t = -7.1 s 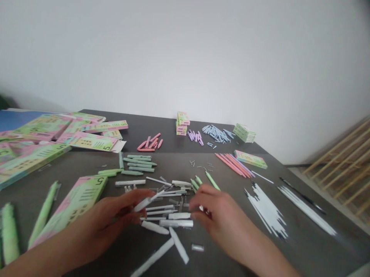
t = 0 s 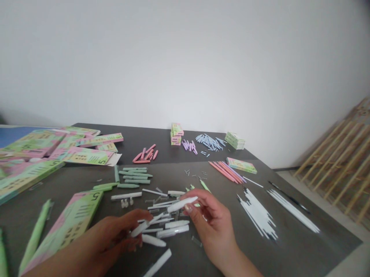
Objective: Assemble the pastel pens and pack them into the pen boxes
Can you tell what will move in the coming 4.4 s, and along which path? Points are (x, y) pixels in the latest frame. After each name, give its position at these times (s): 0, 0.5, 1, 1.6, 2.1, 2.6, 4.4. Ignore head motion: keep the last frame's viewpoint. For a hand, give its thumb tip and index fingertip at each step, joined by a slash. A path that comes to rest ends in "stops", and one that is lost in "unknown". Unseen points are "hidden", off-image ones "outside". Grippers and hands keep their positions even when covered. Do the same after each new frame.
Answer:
white pen body with refill and spring: hidden (137, 232) (139, 232) (140, 232) (136, 231) (144, 237) (139, 215)
white tapered pen barrel: (182, 204) (157, 217) (158, 221) (169, 220) (167, 223) (160, 232) (179, 262)
right hand: (187, 206)/(184, 200) (168, 209)/(160, 215) (169, 212)/(167, 220) (168, 221)/(165, 211) (168, 225)/(166, 213) (162, 220)/(160, 223) (171, 236)/(165, 236)

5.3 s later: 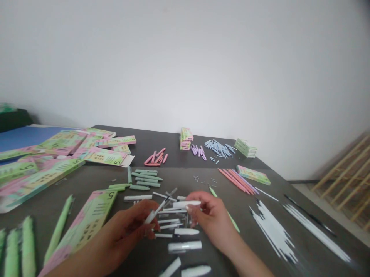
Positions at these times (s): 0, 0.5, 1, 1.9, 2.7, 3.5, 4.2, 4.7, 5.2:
white pen body with refill and spring: (152, 216) (156, 226) (157, 230) (152, 231) (156, 231) (157, 231) (159, 233) (150, 210) (142, 199)
white tapered pen barrel: (187, 205) (201, 195) (190, 207) (177, 221) (173, 226) (187, 217) (201, 208) outside outside
left hand: (155, 224)/(161, 221) (157, 236)/(164, 236) (159, 238)/(168, 232) (158, 237)/(164, 237) (155, 238)/(173, 224) (156, 240)/(176, 219) (155, 243)/(171, 231) (151, 218)/(160, 210) (144, 208)/(147, 195)
right hand: (185, 205)/(186, 206) (206, 192)/(201, 191) (192, 206)/(188, 208) (177, 225)/(174, 216) (179, 222)/(180, 236) (182, 222)/(182, 219) (204, 203)/(197, 203) outside outside

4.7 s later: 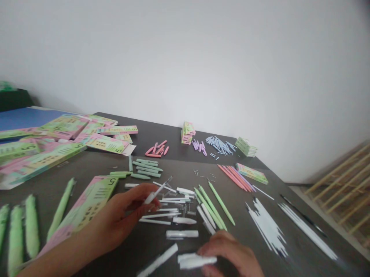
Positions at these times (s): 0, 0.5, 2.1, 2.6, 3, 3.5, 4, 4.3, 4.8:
white pen body with refill and spring: (151, 197) (144, 186) hidden hidden hidden (136, 177) (146, 188) (157, 211) (158, 212)
white tapered pen barrel: (198, 262) (190, 263) (192, 259) stops
white tapered pen barrel: (186, 192) (186, 192) (186, 192) (186, 192) (186, 192) (185, 191) (196, 171) (205, 179) (198, 186)
left hand: (153, 204)/(161, 198) (147, 194)/(150, 183) unknown
right hand: (206, 274)/(201, 265) (199, 265)/(196, 265) (248, 174)/(245, 170) (240, 178)/(236, 174) (206, 188)/(202, 186) (189, 191)/(187, 193) (198, 174)/(194, 175) (209, 176)/(205, 176) (201, 185)/(198, 185)

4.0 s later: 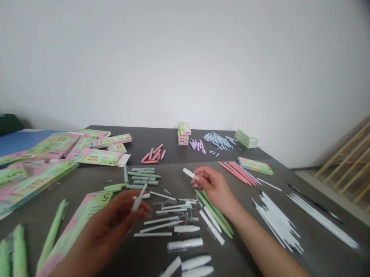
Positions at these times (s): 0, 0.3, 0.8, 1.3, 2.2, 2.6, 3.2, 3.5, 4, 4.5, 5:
white pen body with refill and spring: (137, 203) (152, 225) (153, 227) (155, 230) (152, 233) (153, 230) (157, 238) (156, 235) (155, 231) (142, 208) (114, 188)
white tapered pen barrel: (192, 175) (197, 185) (190, 195) (183, 203) (172, 221) (175, 214) (173, 229) (176, 219) (185, 207) (197, 185) (184, 196)
left hand: (142, 211)/(142, 198) (156, 233)/(162, 224) (159, 234)/(165, 223) (157, 239)/(167, 218) (152, 242)/(172, 224) (150, 237)/(170, 217) (152, 247)/(169, 226) (153, 244)/(168, 225) (155, 243)/(170, 222) (145, 214)/(150, 204) (119, 194)/(115, 180)
right hand: (195, 177)/(191, 178) (202, 181)/(199, 181) (195, 193)/(192, 192) (188, 201)/(184, 201) (174, 218)/(173, 224) (176, 216)/(172, 215) (171, 216)/(185, 244) (177, 214)/(175, 221) (184, 204)/(186, 206) (198, 185)/(201, 186) (190, 198)/(186, 197)

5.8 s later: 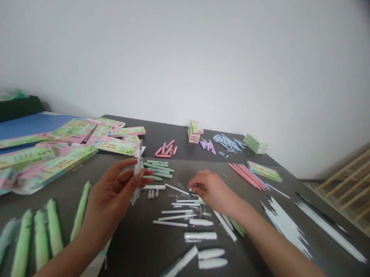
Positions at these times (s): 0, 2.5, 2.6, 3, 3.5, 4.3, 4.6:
white pen body with refill and spring: (138, 170) hidden (173, 208) (174, 210) (175, 210) (175, 216) (176, 219)
white tapered pen barrel: (228, 222) (227, 206) (228, 202) (221, 189) (217, 188) (193, 207) (192, 212)
right hand: (196, 188)/(188, 191) (230, 213)/(227, 212) (232, 208)/(228, 206) (223, 189)/(219, 188) (220, 188)/(216, 187) (199, 205)/(193, 208) (196, 201)/(202, 222)

